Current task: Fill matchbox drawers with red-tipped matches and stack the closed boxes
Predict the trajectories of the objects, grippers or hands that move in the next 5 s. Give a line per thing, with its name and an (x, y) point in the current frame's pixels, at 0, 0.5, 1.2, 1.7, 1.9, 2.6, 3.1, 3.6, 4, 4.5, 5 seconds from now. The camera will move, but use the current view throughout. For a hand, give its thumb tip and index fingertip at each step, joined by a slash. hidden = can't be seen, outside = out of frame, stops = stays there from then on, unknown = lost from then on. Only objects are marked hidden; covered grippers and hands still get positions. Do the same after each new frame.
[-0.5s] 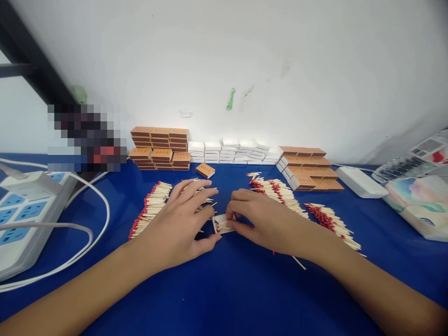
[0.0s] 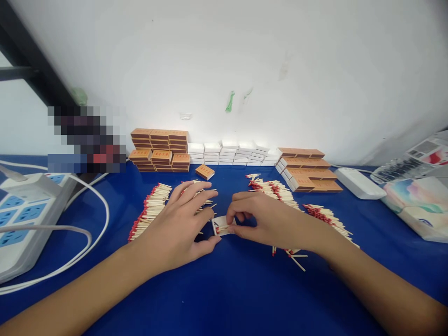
white matchbox drawer: (223, 225) (222, 225) (224, 227) (228, 231) (230, 232) (236, 239) (236, 240) (239, 246) (240, 248) (239, 245) (238, 244)
small bunch of red-tipped matches: (225, 230) (224, 231) (226, 235) (236, 246) (236, 246) (236, 246) (236, 246) (236, 246) hidden hidden hidden
small bunch of red-tipped matches: (298, 260) (298, 260) (298, 260) (298, 260) (297, 263) (299, 273) (296, 269) (267, 256) (241, 252) hidden hidden
left hand: (217, 233)/(213, 222) (217, 231)/(212, 223) (218, 234)/(215, 223) (222, 239)/(214, 228) (224, 240)/(215, 229) (227, 248)/(219, 236) (229, 249)/(220, 237) (232, 256)/(224, 242) (231, 257)/(224, 244) (231, 254)/(224, 242) (231, 252)/(222, 241)

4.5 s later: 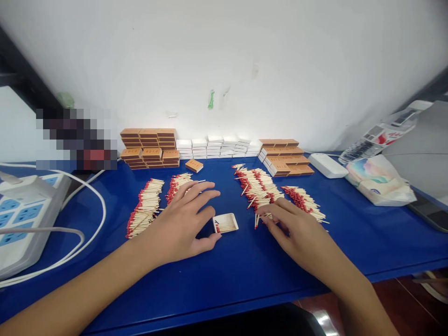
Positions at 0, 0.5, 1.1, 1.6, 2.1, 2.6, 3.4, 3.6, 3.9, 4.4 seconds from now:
white matchbox drawer: (225, 223) (224, 222) (222, 221) (222, 221) (225, 223) (227, 224) (227, 226) (228, 226) (229, 228) (234, 234)
small bunch of red-tipped matches: (258, 220) (251, 222) (228, 218) (224, 222) (225, 226) hidden hidden hidden hidden hidden
small bunch of red-tipped matches: hidden hidden hidden hidden hidden (275, 222) (275, 226) (275, 227) (275, 230) (239, 234)
left hand: (219, 230)/(213, 223) (219, 229)/(211, 222) (216, 227)/(210, 219) (217, 228)/(211, 220) (219, 231)/(212, 222) (221, 232)/(213, 223) (222, 235)/(214, 226) (222, 235)/(214, 226) (224, 236)/(217, 226) (227, 242)/(220, 233)
right hand: (264, 216)/(258, 220) (252, 217)/(252, 222) (234, 214)/(231, 219) (239, 221)/(235, 225) (272, 210)/(269, 214) (284, 225)/(277, 224) (281, 224)/(280, 227) (281, 225)/(280, 228) (281, 229)/(281, 234) (249, 229)/(248, 236)

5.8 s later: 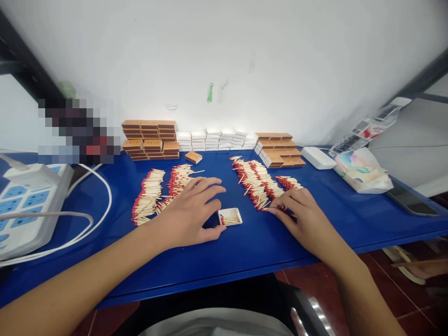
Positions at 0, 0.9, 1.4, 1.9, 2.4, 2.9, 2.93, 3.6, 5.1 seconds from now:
small bunch of red-tipped matches: (266, 208) (269, 212) (272, 216) (261, 214) (231, 219) (233, 221) (234, 221) hidden hidden
small bunch of red-tipped matches: hidden hidden hidden hidden hidden hidden hidden (267, 207) (232, 220)
right hand: (271, 208)/(272, 210) (278, 212)/(280, 216) (280, 217)/(279, 216) (266, 213)/(267, 217) (239, 214)/(238, 222) (248, 218)/(243, 223) (248, 218)/(243, 222) (275, 206)/(269, 205) (240, 216)/(239, 224)

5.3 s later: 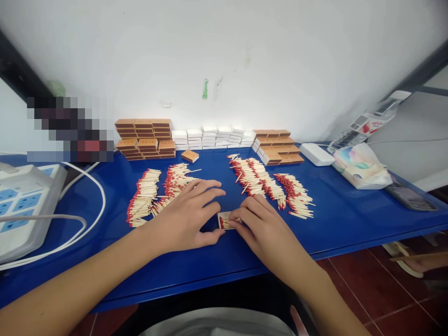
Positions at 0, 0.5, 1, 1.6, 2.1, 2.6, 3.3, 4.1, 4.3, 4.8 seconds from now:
small bunch of red-tipped matches: hidden hidden hidden (262, 208) (261, 217) (262, 217) (251, 220) (231, 221) hidden hidden
right hand: (234, 218)/(233, 225) (252, 220)/(239, 221) (266, 208)/(252, 207) (266, 205)/(268, 211) (266, 216)/(266, 219) (271, 218)/(271, 222) (258, 217)/(260, 224) (253, 207)/(249, 210) (269, 204)/(265, 206) (264, 204)/(267, 212)

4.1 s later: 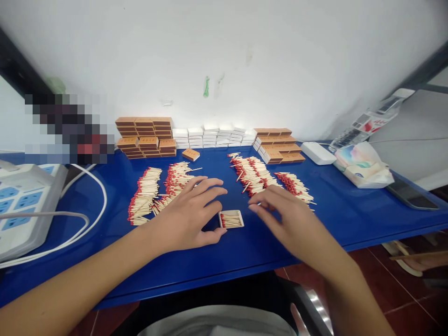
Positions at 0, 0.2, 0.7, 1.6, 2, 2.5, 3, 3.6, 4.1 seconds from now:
small bunch of red-tipped matches: (263, 206) (263, 206) (259, 207) (230, 220) stops
right hand: (254, 206)/(250, 209) (270, 203)/(266, 205) (265, 203)/(268, 210) (237, 221)/(235, 227) (242, 219)/(240, 225) (243, 220)/(238, 226) (242, 226)/(236, 232) (243, 225)/(238, 233) (239, 225)/(227, 223)

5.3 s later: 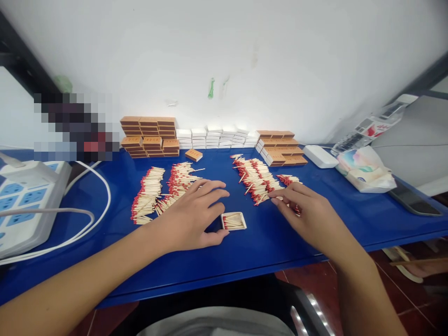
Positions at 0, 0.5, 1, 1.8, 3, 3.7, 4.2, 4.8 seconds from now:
small bunch of red-tipped matches: (262, 199) (262, 201) (261, 201) (263, 205) (260, 205) (260, 205) (236, 220) (233, 222)
right hand: (274, 200)/(265, 199) (270, 200)/(265, 198) (268, 201)/(267, 203) (274, 203)/(275, 207) (267, 206)/(264, 207) (267, 204)/(265, 208) (245, 215)/(240, 224) (239, 218)/(236, 227)

